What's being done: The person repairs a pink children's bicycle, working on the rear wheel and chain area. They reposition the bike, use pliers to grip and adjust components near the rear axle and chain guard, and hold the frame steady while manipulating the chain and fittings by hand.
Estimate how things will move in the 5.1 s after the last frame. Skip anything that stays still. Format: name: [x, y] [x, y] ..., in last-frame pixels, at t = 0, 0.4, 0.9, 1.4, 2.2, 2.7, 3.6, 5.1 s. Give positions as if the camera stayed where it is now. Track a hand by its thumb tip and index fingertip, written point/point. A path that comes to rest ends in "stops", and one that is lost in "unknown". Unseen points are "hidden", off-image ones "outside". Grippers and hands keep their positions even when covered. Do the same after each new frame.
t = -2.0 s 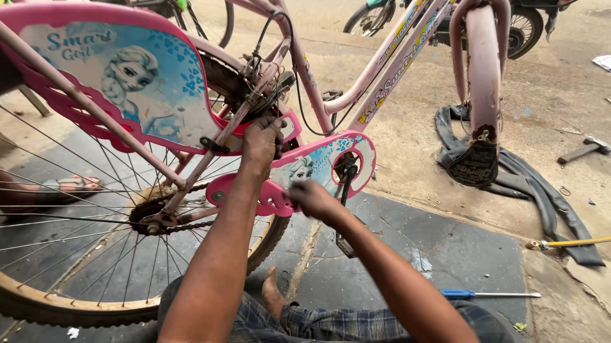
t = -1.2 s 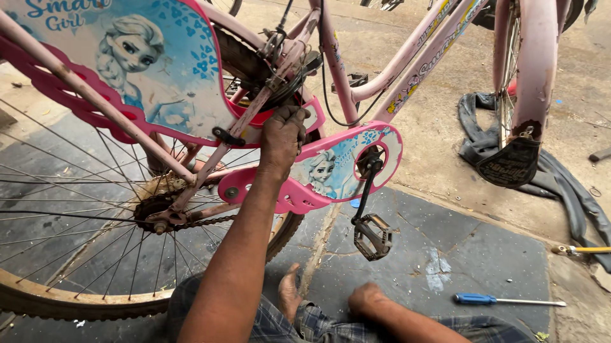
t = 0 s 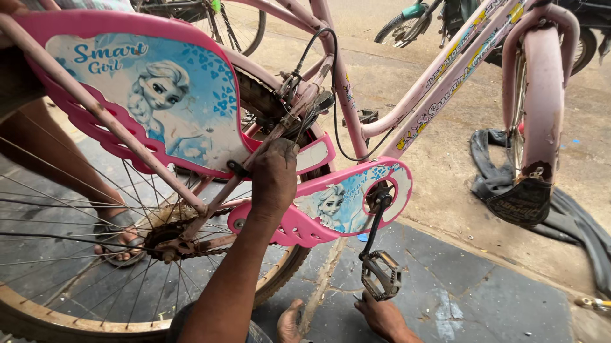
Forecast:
left hand: [295, 145]/[293, 148] [304, 145]/[300, 148] [350, 140]/[356, 145] [363, 102]/[367, 109] [420, 225]/[428, 228] [300, 205]/[307, 202] [288, 39]/[287, 23] [309, 50]/[309, 41]
right hand: [357, 310]/[365, 308] [379, 327]/[380, 312] [390, 329]/[398, 328] [396, 321]/[400, 323] [390, 331]/[401, 328] [412, 280]/[393, 256] [423, 146]/[413, 149] [330, 95]/[345, 70]

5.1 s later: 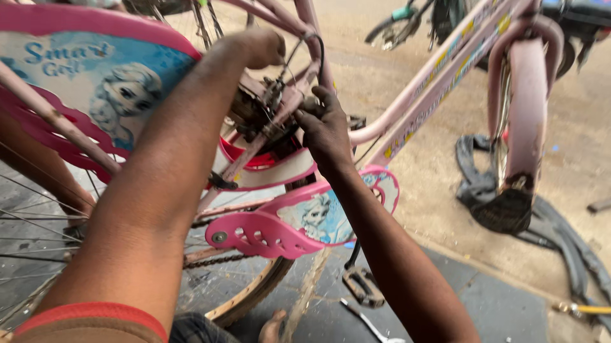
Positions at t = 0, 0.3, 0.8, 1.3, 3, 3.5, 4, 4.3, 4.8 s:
metal pliers: [372, 328] [372, 328] [372, 328] [372, 328] outside outside outside outside outside
left hand: [282, 66]/[283, 57] [262, 53]/[251, 42] [239, 68]/[234, 64] [248, 74]/[237, 67] unknown
right hand: [298, 112]/[313, 88] [313, 135]/[330, 110] [349, 285]/[353, 279] [398, 301]/[404, 302] outside outside outside outside outside

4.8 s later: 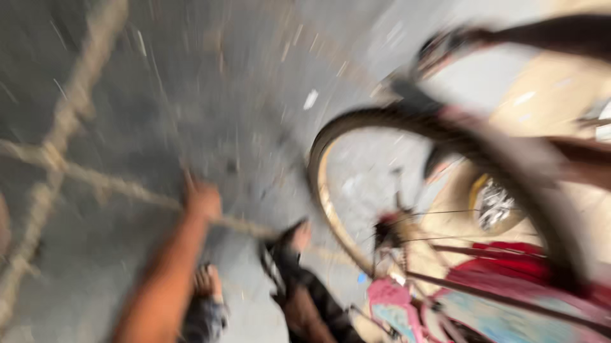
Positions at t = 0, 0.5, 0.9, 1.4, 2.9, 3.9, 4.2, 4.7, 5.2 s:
pink children's bicycle: [449, 276] [449, 276] [449, 276] [449, 276] outside outside outside stops
metal pliers: [274, 272] [371, 333] outside outside hidden hidden hidden [495, 278] [344, 275]
left hand: [221, 205]/[212, 186] [315, 246]/[302, 222] [455, 192]/[417, 167] outside outside outside outside outside [548, 119]/[547, 74]

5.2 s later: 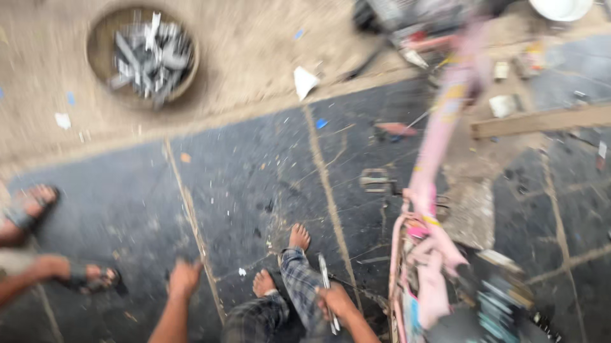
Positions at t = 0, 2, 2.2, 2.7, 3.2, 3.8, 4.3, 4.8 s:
metal pliers: [327, 291] [345, 261] [343, 291] [331, 292] [324, 276] [384, 326] [414, 321] [386, 340]
left hand: [207, 246]/[183, 248] [301, 180]/[303, 164] [367, 216]/[378, 209] [402, 260]/[409, 267] [412, 279]/[419, 285] [409, 280]/[423, 285] [427, 275]/[438, 278] [430, 277]/[446, 271]
right hand: [314, 282]/[317, 289] [336, 277]/[343, 279] [333, 300]/[343, 297] [323, 306]/[326, 306] [317, 291]/[323, 291] [381, 312]/[388, 316] [414, 316]/[416, 322] [381, 316]/[387, 316]

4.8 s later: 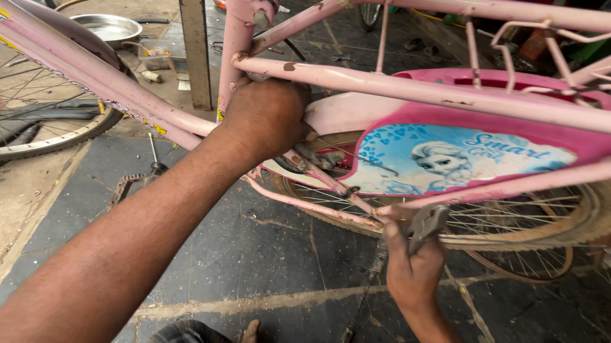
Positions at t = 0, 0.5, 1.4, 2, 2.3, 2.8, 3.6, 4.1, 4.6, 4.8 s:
metal pliers: [420, 232] [307, 318] [312, 185] [291, 190] [303, 185] [301, 179] [308, 180] [303, 176] [293, 193] [307, 191]
left hand: [307, 134]/[296, 107] [304, 131]/[296, 121] [299, 138]/[294, 122] [293, 135]/[284, 119] [293, 117]/[283, 117] [297, 142]/[282, 120] [296, 141]/[287, 116] [288, 146]/[269, 124] [297, 135]/[292, 112] [296, 140]/[289, 126]
right hand: [378, 234]/[379, 225] [306, 318]/[292, 314] [279, 205]/[294, 185] [272, 197]/[271, 185] [277, 187]/[284, 190] [279, 190]/[287, 182] [282, 195]/[293, 191] [275, 201]/[287, 202] [288, 204]/[288, 196] [288, 197]/[286, 206]

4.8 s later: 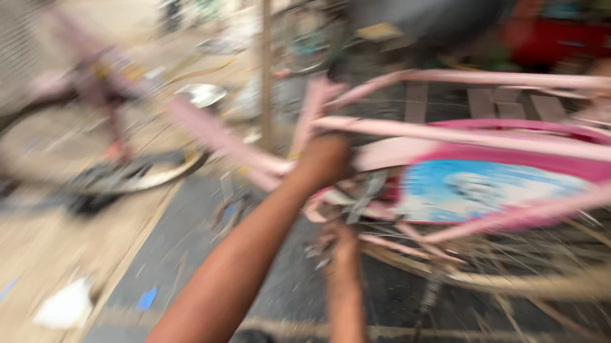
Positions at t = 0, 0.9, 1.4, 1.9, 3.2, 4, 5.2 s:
metal pliers: [355, 210] [362, 202] [358, 207] [371, 197] [377, 251] [387, 233] [400, 236]
left hand: [347, 169]/[341, 159] [366, 168]/[359, 145] [363, 171]/[353, 142] [361, 164]/[352, 135] [363, 172]/[356, 138] [369, 179]/[359, 141] [362, 169]/[358, 151]
right hand: [340, 213]/[338, 222] [343, 207]/[345, 207] [342, 211]/[342, 206] [348, 205]/[358, 204] [375, 303]/[360, 260] [382, 237]/[373, 230] [408, 267]/[394, 241]

